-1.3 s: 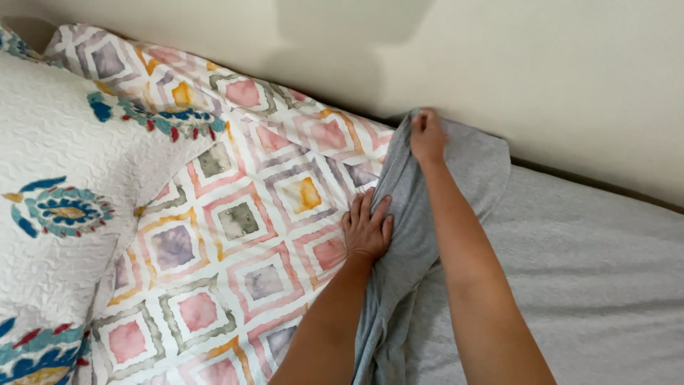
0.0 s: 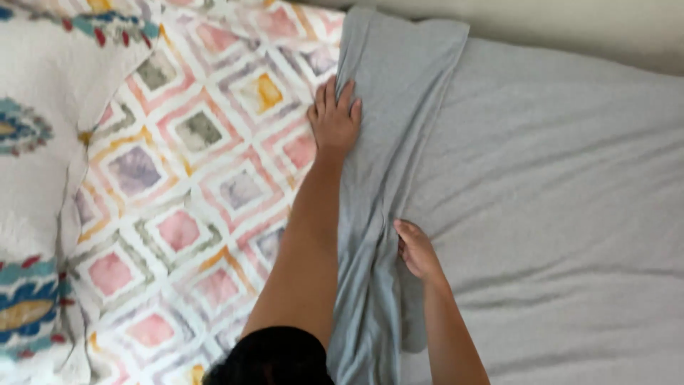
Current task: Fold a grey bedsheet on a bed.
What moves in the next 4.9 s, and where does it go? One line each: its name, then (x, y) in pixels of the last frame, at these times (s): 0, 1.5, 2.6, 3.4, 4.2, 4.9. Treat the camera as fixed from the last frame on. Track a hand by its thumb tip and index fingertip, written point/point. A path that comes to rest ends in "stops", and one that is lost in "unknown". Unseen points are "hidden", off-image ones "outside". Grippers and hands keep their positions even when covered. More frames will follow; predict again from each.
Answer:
grey bedsheet: (492, 214) outside (558, 378) (567, 361) (524, 183) (485, 135)
left hand: (356, 107)/(349, 86) outside outside (357, 375)/(344, 356) (352, 131)/(328, 115) (333, 13)/(330, 5)
right hand: (402, 218)/(395, 225) outside outside outside/(448, 383) (411, 138)/(417, 125) (375, 99)/(380, 83)

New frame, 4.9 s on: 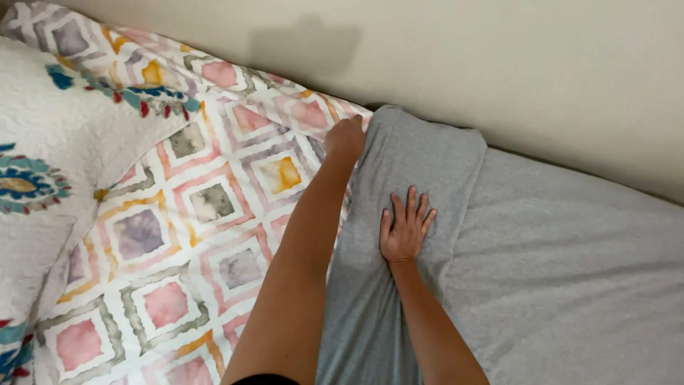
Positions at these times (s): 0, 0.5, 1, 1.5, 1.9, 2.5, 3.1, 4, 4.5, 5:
grey bedsheet: (492, 262) (499, 251) (500, 260) (506, 266) (500, 268) (511, 302) outside outside outside outside
left hand: (358, 124)/(356, 117) (374, 104)/(376, 97) (411, 168)/(406, 150) (420, 143)/(408, 122) (393, 113)/(395, 106) (416, 229)/(413, 203) outside outside outside outside
right hand: (387, 208)/(393, 193) (390, 211)/(395, 196) (378, 215)/(400, 192) (456, 159)/(482, 150) (466, 162)/(469, 152) (449, 186)/(452, 175) outside outside outside outside

